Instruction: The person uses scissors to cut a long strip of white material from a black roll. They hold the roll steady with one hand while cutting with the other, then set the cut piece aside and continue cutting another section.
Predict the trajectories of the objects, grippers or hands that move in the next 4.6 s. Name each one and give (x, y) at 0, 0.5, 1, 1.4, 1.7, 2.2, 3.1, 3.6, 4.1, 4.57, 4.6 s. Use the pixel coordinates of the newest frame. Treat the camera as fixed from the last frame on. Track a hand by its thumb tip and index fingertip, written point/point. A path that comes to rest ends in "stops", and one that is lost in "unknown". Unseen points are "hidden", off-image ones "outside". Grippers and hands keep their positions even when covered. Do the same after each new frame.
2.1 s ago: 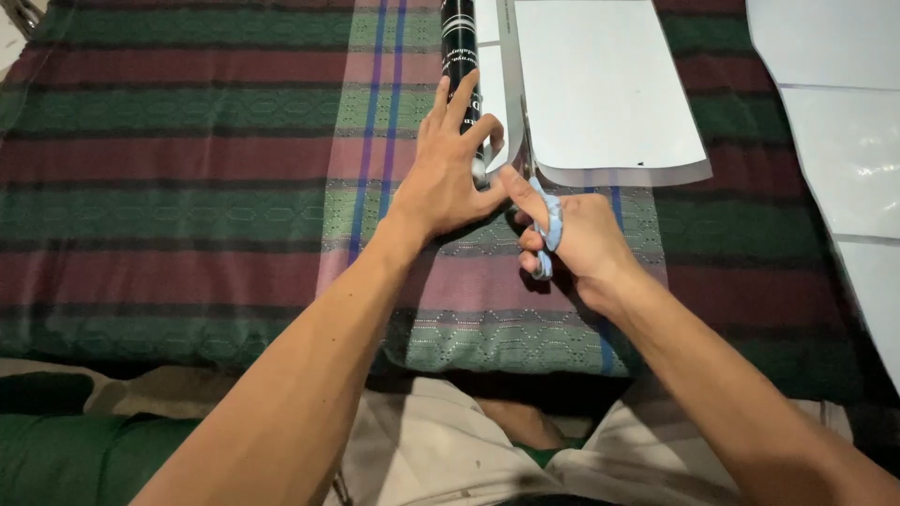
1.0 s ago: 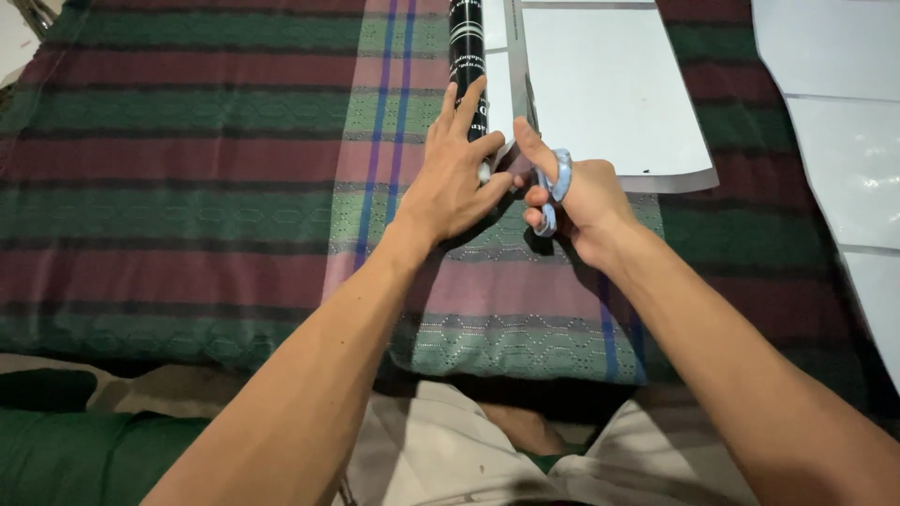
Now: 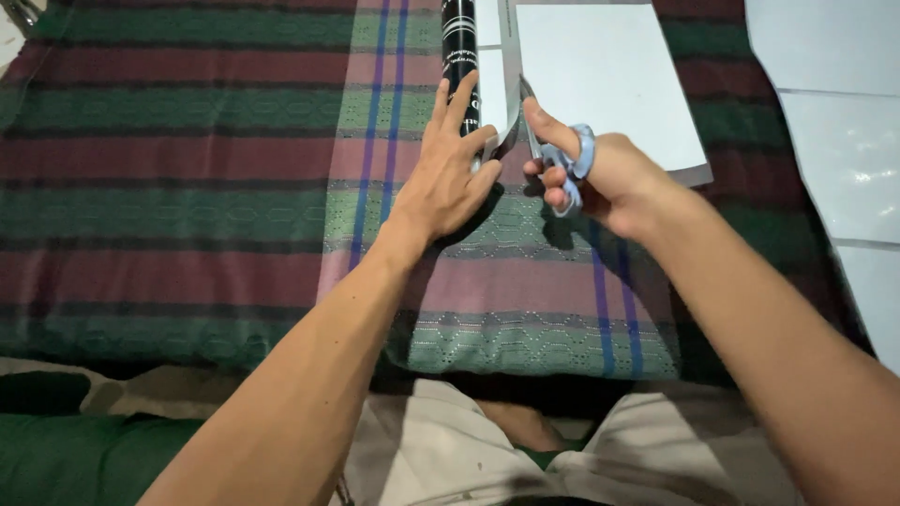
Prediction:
blue-handled scissors: (544, 143) (531, 134) (530, 134) (528, 113) (526, 113) (529, 143) (539, 162) (538, 164) (538, 157) (536, 141) (536, 137)
black printed roll: (460, 59) (457, 54) (457, 58) (457, 59) (456, 57) (456, 62) (473, 71) (460, 78) stops
left hand: (498, 162)/(495, 158) (493, 158)/(489, 165) (490, 159)/(489, 167) (487, 160)/(489, 165) (483, 161)/(485, 168) (477, 186)/(488, 186) (503, 113)/(492, 94) (485, 120)/(491, 90) (473, 119)/(492, 95) stops
right hand: (521, 107)/(525, 142) (501, 90)/(505, 142) (500, 97)/(513, 151) (497, 67)/(510, 119) (491, 78)/(517, 126) (502, 105)/(507, 172) (507, 160)/(519, 196) (499, 167)/(515, 209) (500, 146)/(525, 202) (505, 116)/(519, 181) (504, 109)/(518, 176)

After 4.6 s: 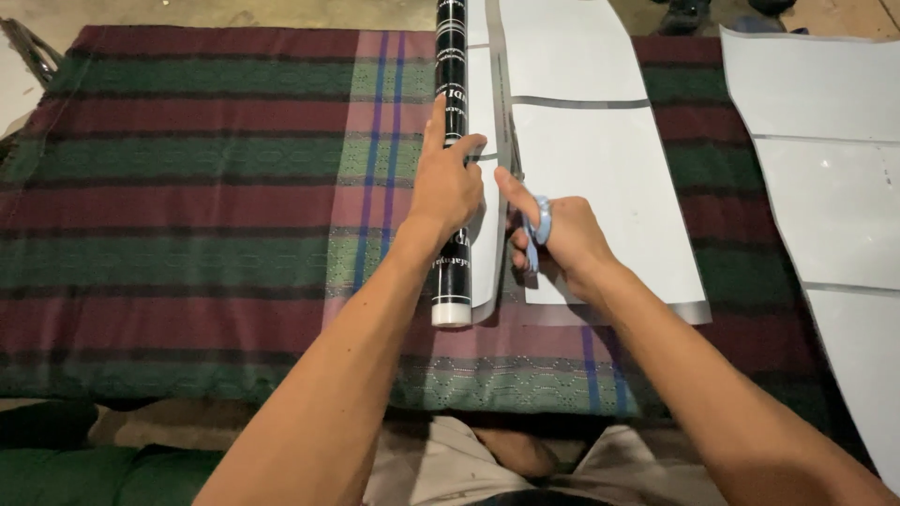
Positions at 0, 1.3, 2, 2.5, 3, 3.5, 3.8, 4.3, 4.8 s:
blue-handled scissors: (523, 197) (516, 159) (511, 126) (510, 122) (505, 108) (523, 180) (526, 201) (523, 181) (524, 176)
black printed roll: (451, 132) (450, 133) (451, 133) (450, 131) (449, 132) (452, 173) (453, 193) stops
white two-panel sheet with clear border: (588, 135) (588, 135) (588, 135) (588, 135) (588, 135) (597, 172) (606, 194) (606, 184) (606, 184)
left hand: (468, 167)/(483, 144) (467, 165)/(484, 146) (468, 165)/(485, 148) (467, 164)/(484, 148) (467, 164)/(483, 147) (472, 219)/(487, 193) (483, 247)/(483, 213) (475, 164)/(477, 145) (470, 169)/(480, 135)
right hand: (493, 173)/(508, 230) (491, 133)/(499, 189) (487, 90)/(500, 154) (486, 84)/(497, 141) (482, 81)/(503, 131) (499, 163)/(507, 216) (501, 195)/(510, 246) (492, 167)/(508, 215) (494, 165)/(521, 211)

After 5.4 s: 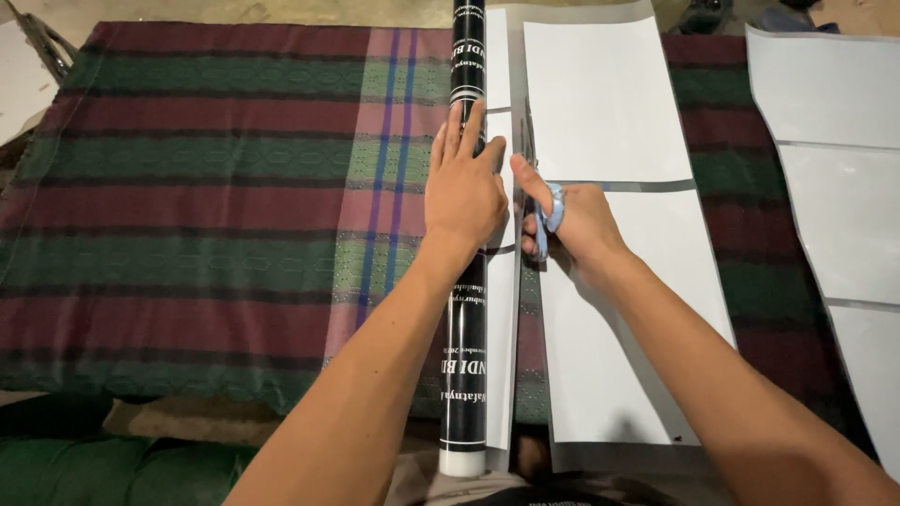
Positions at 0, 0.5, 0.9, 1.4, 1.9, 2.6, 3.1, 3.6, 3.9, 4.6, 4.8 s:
blue-handled scissors: (537, 180) (537, 172) (535, 162) (540, 150) (536, 152) (533, 152) (538, 136) (535, 131) (535, 125) (526, 105) (527, 105)
left hand: (496, 176)/(501, 146) (504, 198)/(515, 161) (497, 188)/(511, 159) (525, 181)/(506, 166) (502, 172)/(512, 147) (510, 168)/(519, 158) (506, 170)/(516, 156) stops
right hand: (505, 158)/(515, 214) (513, 154)/(521, 207) (507, 153)/(521, 204) (516, 125)/(534, 182) (510, 124)/(516, 185) (498, 129)/(514, 185) (524, 103)/(528, 153) (508, 104)/(520, 160) (507, 87)/(521, 147) (500, 62)/(516, 124) (500, 70)/(520, 126)

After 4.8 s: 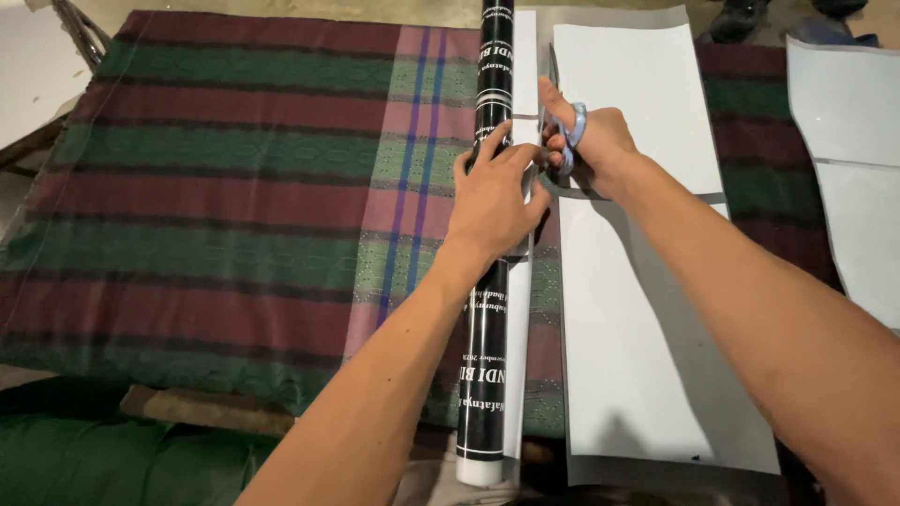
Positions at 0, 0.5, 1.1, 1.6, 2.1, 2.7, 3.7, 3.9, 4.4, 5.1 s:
blue-handled scissors: (561, 112) (567, 158) (566, 123) (567, 124) (566, 121) (565, 117) (571, 82) (602, 105) (749, 148) (746, 182)
black printed roll: (491, 208) (493, 241) (492, 246) (491, 252) (492, 252) (492, 247) (491, 248) (492, 254) (512, 228) (512, 228)
white two-panel sheet with clear border: (622, 233) (676, 246) (639, 258) (639, 258) (639, 258) (639, 258) (639, 258) (639, 258) (660, 271) (680, 280)
left hand: (536, 182)/(542, 165) (539, 234)/(546, 197) (542, 194)/(549, 157) (539, 191)/(540, 166) (539, 190)/(541, 172) (539, 190)/(541, 171) (539, 184)/(536, 174) (564, 178)/(561, 154) (584, 201)/(581, 187) (594, 201)/(581, 161)
right hand: (536, 76)/(552, 133) (540, 130)/(542, 185) (542, 92)/(554, 140) (545, 82)/(542, 143) (541, 84)/(537, 147) (538, 84)/(537, 142) (541, 56)/(556, 113) (565, 132)/(589, 148) (710, 205)/(788, 176) (725, 247)/(760, 221)

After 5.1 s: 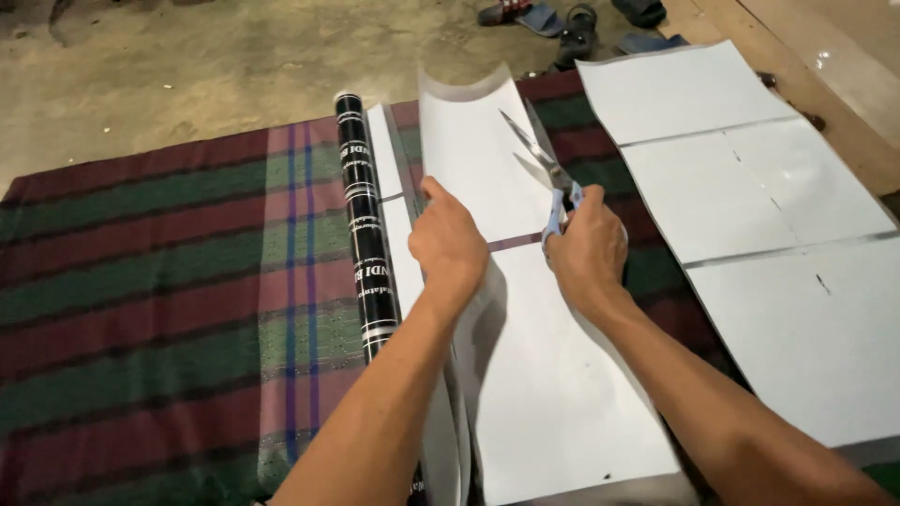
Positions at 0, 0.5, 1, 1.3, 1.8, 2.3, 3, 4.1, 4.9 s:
blue-handled scissors: (558, 180) (857, 133) (858, 166) (863, 163) (863, 163) (883, 162) (869, 153) (491, 264) (460, 240)
black printed roll: (374, 292) (374, 292) (374, 292) (374, 292) (374, 292) (374, 292) (374, 292) (423, 291) (382, 229)
white two-panel sheet with clear border: (523, 273) (759, 231) (774, 232) (775, 233) (772, 234) (778, 228) (774, 216) (748, 217) (748, 217)
left hand: (450, 228)/(428, 199) (655, 178)/(678, 184) (682, 206)/(683, 193) (681, 206)/(682, 194) (678, 205)/(678, 195) (663, 192)/(695, 169) (702, 176)/(648, 140) (441, 300)/(390, 260) (419, 281)/(377, 223)
right hand: (564, 235)/(581, 207) (819, 187)/(852, 178) (818, 211)/(860, 200) (815, 212)/(869, 193) (810, 210)/(872, 190) (831, 203)/(881, 193) (826, 194)/(866, 180) (465, 322)/(513, 295) (444, 296)/(473, 268)

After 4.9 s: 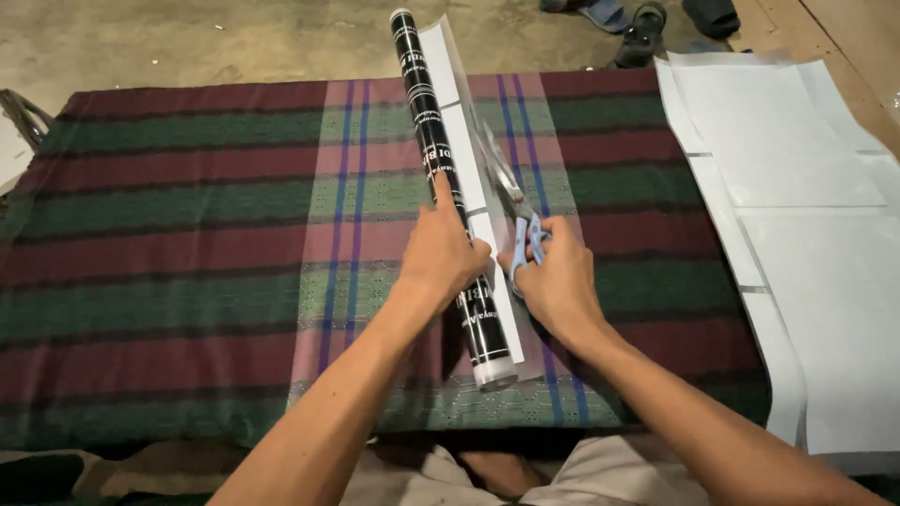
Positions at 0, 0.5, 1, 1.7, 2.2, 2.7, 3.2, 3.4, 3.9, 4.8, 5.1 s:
blue-handled scissors: (520, 208) (523, 165) (550, 156) (553, 163) (558, 170) (554, 165) (533, 214) (530, 247) (542, 261) (540, 292) (532, 295)
black printed roll: (444, 186) (453, 133) (413, 132) (455, 124) (436, 115) (434, 104) (432, 83) (434, 86) (433, 93) (429, 115) (429, 114)
left hand: (474, 243)/(437, 180) (473, 179)/(454, 137) (450, 207)/(437, 154) (479, 223)/(479, 179) (468, 213)/(458, 169) (468, 219)/(468, 188) (470, 180)/(469, 156) (483, 184)/(470, 157) (487, 185)/(468, 158) (491, 189)/(473, 173) (496, 197)/(481, 177)
right hand: (497, 262)/(527, 239) (499, 212)/(527, 196) (522, 201)/(553, 185) (526, 212)/(559, 194) (523, 216)/(554, 203) (523, 215)/(555, 194) (496, 245)/(529, 240) (500, 266)/(506, 283) (494, 266)/(523, 303) (496, 287)/(524, 328) (489, 289)/(523, 333)

